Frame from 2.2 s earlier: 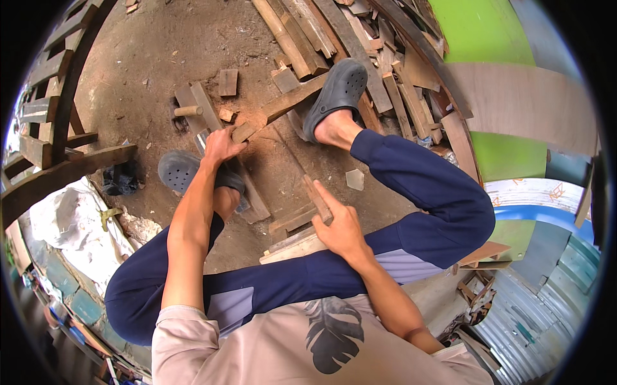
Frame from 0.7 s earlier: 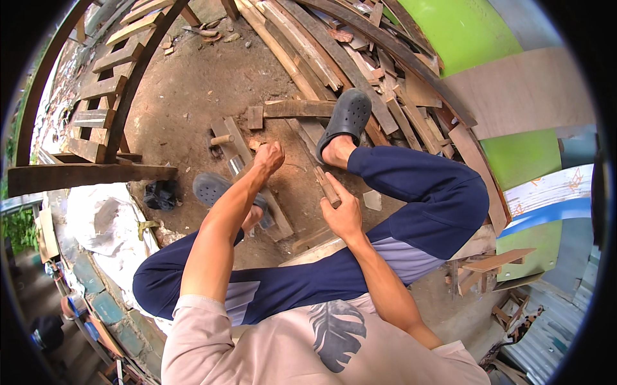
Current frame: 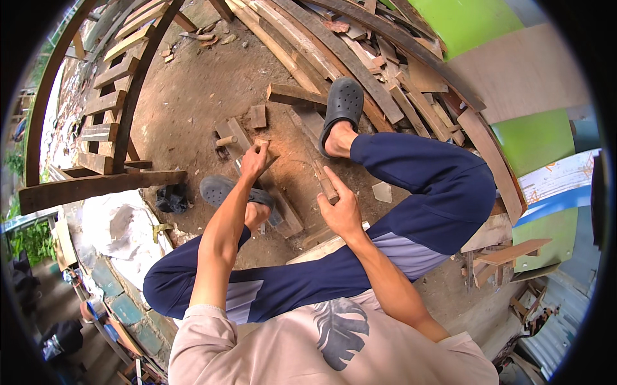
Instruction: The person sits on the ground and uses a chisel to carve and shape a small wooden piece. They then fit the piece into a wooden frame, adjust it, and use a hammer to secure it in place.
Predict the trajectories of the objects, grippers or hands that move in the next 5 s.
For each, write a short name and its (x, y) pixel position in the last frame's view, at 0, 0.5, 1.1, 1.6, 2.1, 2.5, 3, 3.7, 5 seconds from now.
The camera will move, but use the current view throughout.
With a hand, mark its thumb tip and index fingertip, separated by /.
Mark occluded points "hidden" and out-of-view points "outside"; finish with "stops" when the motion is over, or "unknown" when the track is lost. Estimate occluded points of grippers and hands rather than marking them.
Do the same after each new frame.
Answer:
hand saw with wooden handle: (315, 164) (303, 186) (283, 187) (284, 170) (277, 178) (287, 169) (315, 172) (318, 196) (294, 158)
short sawn wooden beam: (251, 168) (250, 169) (258, 169) (257, 168) (256, 168) (257, 165) (261, 163) (264, 169) (244, 173)
left hand: (268, 144)/(261, 148) (261, 149)/(261, 150) (275, 168)/(264, 154) (274, 167)/(264, 153) (271, 166)/(261, 152) (273, 166)/(262, 152) (285, 149)/(278, 149) (287, 159)/(285, 160) (277, 188)/(246, 184)
right hand: (321, 195)/(327, 168) (317, 226)/(320, 196) (292, 228)/(298, 196) (289, 202)/(296, 175) (285, 217)/(291, 185) (293, 190)/(299, 167) (335, 211)/(337, 182) (347, 238)/(349, 205) (309, 190)/(293, 167)

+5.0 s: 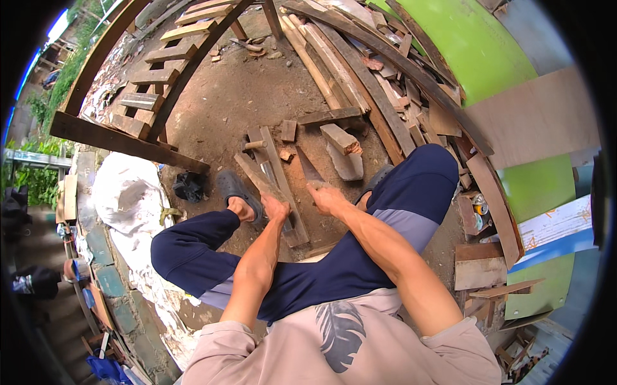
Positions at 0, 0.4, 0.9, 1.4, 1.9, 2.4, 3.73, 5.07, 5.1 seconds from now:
hand saw with wooden handle: (311, 173) (313, 178) (313, 185) (319, 177) (319, 162) (301, 158) stops
short sawn wooden beam: (260, 180) (259, 188) (256, 181) (258, 187) (255, 166) (288, 146) (319, 149) (339, 149) (340, 149)
left hand: (288, 200)/(260, 191) (279, 202)/(266, 204) (282, 202)/(263, 204) (283, 199)/(267, 206) (286, 193)/(265, 194) (306, 200)/(282, 189) (292, 186)/(297, 189) (277, 184)/(286, 182) (276, 183)/(286, 181)
right hand: (319, 205)/(308, 182) (331, 214)/(316, 187) (326, 214)/(316, 182) (335, 206)/(329, 175) (330, 189)/(334, 164) (292, 140)/(300, 130) (296, 176)/(316, 135) (353, 120)/(344, 118) (355, 120)/(343, 119)

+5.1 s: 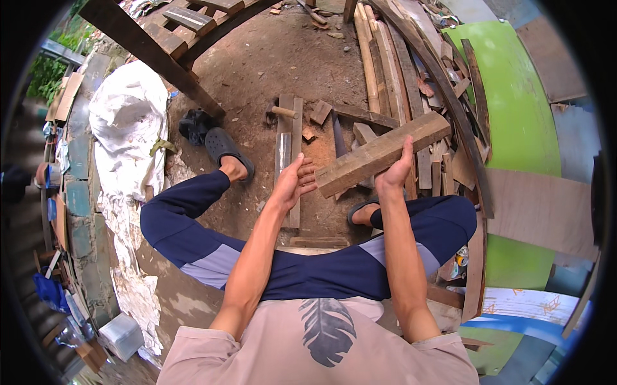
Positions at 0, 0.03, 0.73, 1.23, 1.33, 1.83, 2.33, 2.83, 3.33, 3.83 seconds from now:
short sawn wooden beam: (383, 155) (383, 155) (408, 150) (389, 161) (382, 163) (347, 143) (313, 128) (285, 108) (300, 109) (341, 110)
left hand: (307, 158)/(313, 160) (307, 157)/(313, 158) (308, 209)/(292, 195) (339, 171)/(352, 151) (345, 174)/(354, 149) (343, 168)/(330, 139) (314, 164)/(309, 145) (285, 150)/(286, 142) (246, 155)/(254, 151) (257, 153)/(263, 150)
right hand: (411, 137)/(399, 129) (412, 138)/(398, 130) (443, 141)/(421, 124) (426, 146)/(396, 128) (416, 144)/(385, 130) (373, 129)/(348, 132) (329, 136)/(323, 135) (295, 134)/(307, 113) (304, 136)/(322, 113) (341, 134)/(359, 118)

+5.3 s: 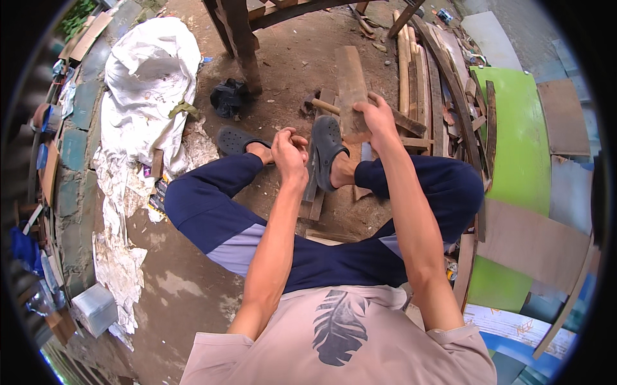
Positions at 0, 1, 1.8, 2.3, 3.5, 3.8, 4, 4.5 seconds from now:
short sawn wooden beam: (353, 94) (244, 66) (262, 67) (248, 64) (258, 61) (254, 61) (258, 60) (262, 58)
left hand: (285, 130)/(294, 130) (238, 60)/(236, 74) (258, 58)/(264, 74) (262, 63)/(270, 78) (266, 63)/(267, 77) (264, 63)/(268, 74) (268, 59)/(274, 71) (273, 62)/(273, 71)
right hand: (355, 105)/(365, 95) (251, 77)/(256, 62) (265, 73)/(269, 74) (265, 79)/(269, 85) (268, 73)/(273, 76) (265, 74)/(281, 75) (267, 73)/(281, 73) (287, 76)/(285, 79)

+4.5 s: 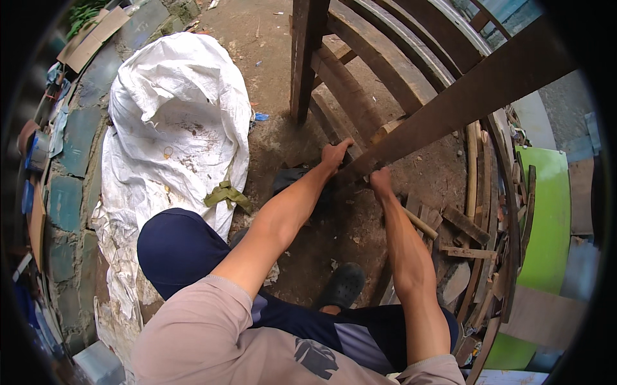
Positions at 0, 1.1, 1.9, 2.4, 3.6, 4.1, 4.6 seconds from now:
short sawn wooden beam: (335, 128) (335, 137) (317, 126) (328, 127) (325, 126) (315, 123) (330, 135)
left hand: (352, 140)/(344, 146) (345, 131)/(335, 146) (332, 149)/(340, 150) (343, 142)/(348, 149) (341, 144)/(347, 149) (327, 138)/(328, 146) (341, 148)/(340, 156)
right hand: (368, 163)/(363, 164) (365, 177)/(359, 181) (350, 164)/(347, 169) (349, 175)/(360, 162) (350, 171)/(349, 170) (341, 168)/(340, 170) (352, 174)/(352, 175)

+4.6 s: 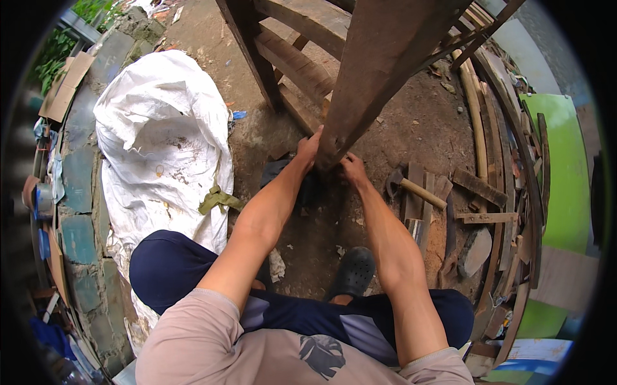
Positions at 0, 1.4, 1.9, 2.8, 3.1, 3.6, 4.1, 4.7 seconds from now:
short sawn wooden beam: (305, 116) (292, 113) (297, 111) (297, 111) (290, 113) (309, 124) (301, 126) (296, 117)
left hand: (319, 126)/(323, 134) (308, 123)/(310, 133) (310, 124)/(310, 134) (315, 130)/(299, 129) (297, 131)/(300, 107) (302, 140)/(311, 116) (306, 149)/(308, 119) (321, 137)/(325, 117)
right hand: (337, 151)/(339, 151) (327, 151)/(327, 146) (333, 147)/(331, 146) (332, 152)/(333, 147) (325, 153)/(323, 147) (334, 152)/(333, 148) (326, 152)/(329, 150) (402, 195)/(404, 197)

